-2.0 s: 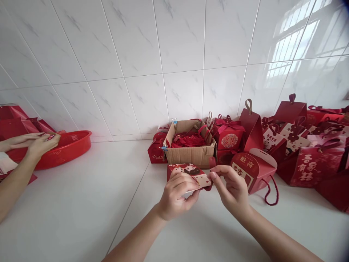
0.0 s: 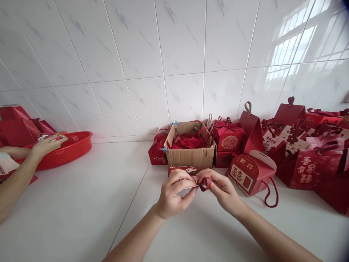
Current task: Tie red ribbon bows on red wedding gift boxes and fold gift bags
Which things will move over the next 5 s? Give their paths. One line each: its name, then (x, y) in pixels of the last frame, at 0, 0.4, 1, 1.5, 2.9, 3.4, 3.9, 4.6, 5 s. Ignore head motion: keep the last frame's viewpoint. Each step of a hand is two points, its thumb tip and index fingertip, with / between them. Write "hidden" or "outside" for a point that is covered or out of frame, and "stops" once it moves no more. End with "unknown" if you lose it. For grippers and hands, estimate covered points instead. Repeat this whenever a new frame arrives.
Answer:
red and cream gift box with cartoon couple: (188, 175) (188, 176) (189, 178) (190, 179) (193, 191) (221, 170) (265, 175) (320, 182) (320, 182)
left hand: (195, 187)/(199, 187) (196, 187)/(196, 186) (194, 187)/(189, 183) (193, 189)/(191, 185) (188, 176)/(188, 177) (174, 164)/(183, 163) (191, 173)/(195, 171) (194, 175)/(193, 171) (191, 174)/(189, 170)
right hand: (205, 179)/(200, 186) (208, 181)/(200, 185) (209, 187)/(200, 180) (197, 190)/(194, 183) (196, 194)/(196, 166) (224, 177)/(227, 162) unknown

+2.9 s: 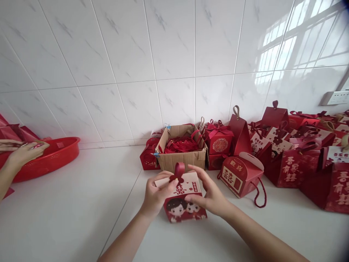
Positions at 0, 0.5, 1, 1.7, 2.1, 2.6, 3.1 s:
red and cream gift box with cartoon couple: (183, 198) (211, 175) (254, 178) (304, 181) stops
red gift box with rope handle: (241, 175) (241, 175) (241, 175) (241, 175) (241, 175) (229, 178) (230, 172)
left hand: (179, 182)/(179, 183) (164, 171)/(175, 169) (183, 178)/(187, 176) (186, 180)/(185, 176) (183, 179)/(182, 175) stops
right hand: (187, 201)/(187, 171) (214, 181)/(217, 166) unknown

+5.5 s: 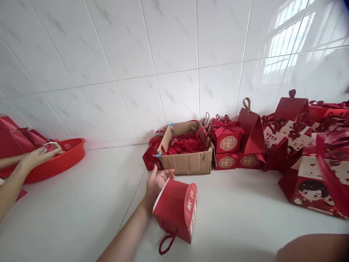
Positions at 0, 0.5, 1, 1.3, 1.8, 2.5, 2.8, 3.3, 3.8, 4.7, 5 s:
red gift box with rope handle: (177, 210) (205, 204) (210, 202) (210, 202) (210, 202) (210, 202) (210, 202) (210, 202) (212, 202) stops
red satin ribbon: hidden (279, 131) (231, 144) (236, 158) (235, 151) (242, 180) (248, 180) (256, 187) (255, 188) (248, 185) (237, 192)
left hand: (160, 163)/(174, 171) (194, 176)/(191, 178) unknown

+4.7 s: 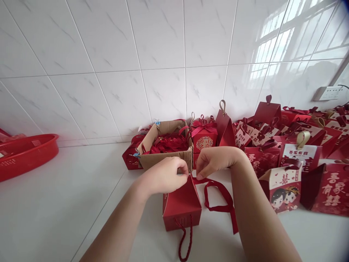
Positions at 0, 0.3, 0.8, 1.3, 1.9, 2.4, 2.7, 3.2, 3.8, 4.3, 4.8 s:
red satin ribbon: (217, 186) (204, 193) (198, 190) (191, 188) (192, 187) (196, 194) (198, 193) (199, 194) (201, 191) (175, 183) (166, 181)
left hand: (185, 176)/(186, 181) (177, 171)/(176, 176) (170, 166)/(166, 177) (171, 198)/(161, 193) (164, 180)/(159, 179) (160, 182)/(163, 175) (159, 186)/(159, 179) (161, 186)/(160, 180) (165, 176)/(165, 181) (127, 128)/(132, 131) (121, 129)/(123, 138)
right hand: (199, 180)/(201, 181) (191, 165)/(184, 165) (177, 171)/(173, 172) (196, 126)/(195, 133) (177, 154)/(185, 159) (173, 174)/(186, 172) (171, 173)/(182, 174) (171, 172)/(182, 172) (172, 170)/(180, 174) (184, 165)/(190, 168) (188, 174)/(201, 175)

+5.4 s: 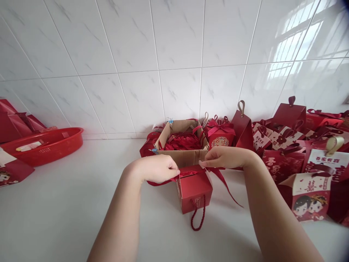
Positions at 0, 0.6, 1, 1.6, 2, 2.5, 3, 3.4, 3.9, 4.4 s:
left hand: (178, 178)/(166, 176) (174, 174)/(168, 176) (173, 177)/(170, 176) (178, 173)/(171, 174) (179, 171)/(169, 173) (177, 171)/(169, 173) (177, 171)/(170, 172) (177, 172)/(170, 173) (177, 172)/(170, 172) (180, 166)/(161, 166)
right hand: (202, 166)/(215, 171) (209, 169)/(204, 166) (211, 172)/(213, 174) (217, 170)/(214, 169) (220, 166)/(214, 167) (216, 169)/(208, 167) (216, 175)/(208, 169) (210, 171)/(211, 171) (208, 169)/(217, 170) (212, 169)/(213, 168)

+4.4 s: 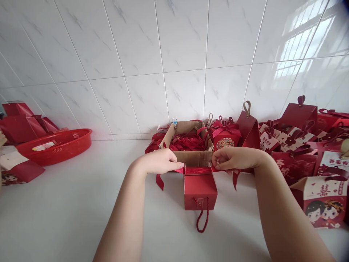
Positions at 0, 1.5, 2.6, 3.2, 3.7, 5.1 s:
red gift box with rope handle: (200, 188) (198, 193) (197, 198) stops
red satin ribbon: (198, 171) (195, 174) (196, 178) stops
left hand: (186, 166)/(167, 166) (183, 130)/(183, 123) (180, 124)/(177, 127) (177, 124)/(172, 125) (180, 128)/(176, 125) (177, 119)/(170, 122)
right hand: (217, 170)/(218, 169) (215, 134)/(210, 136) (233, 123)/(235, 125) (231, 120)/(231, 118) (231, 120)/(231, 119) (231, 117)/(234, 116)

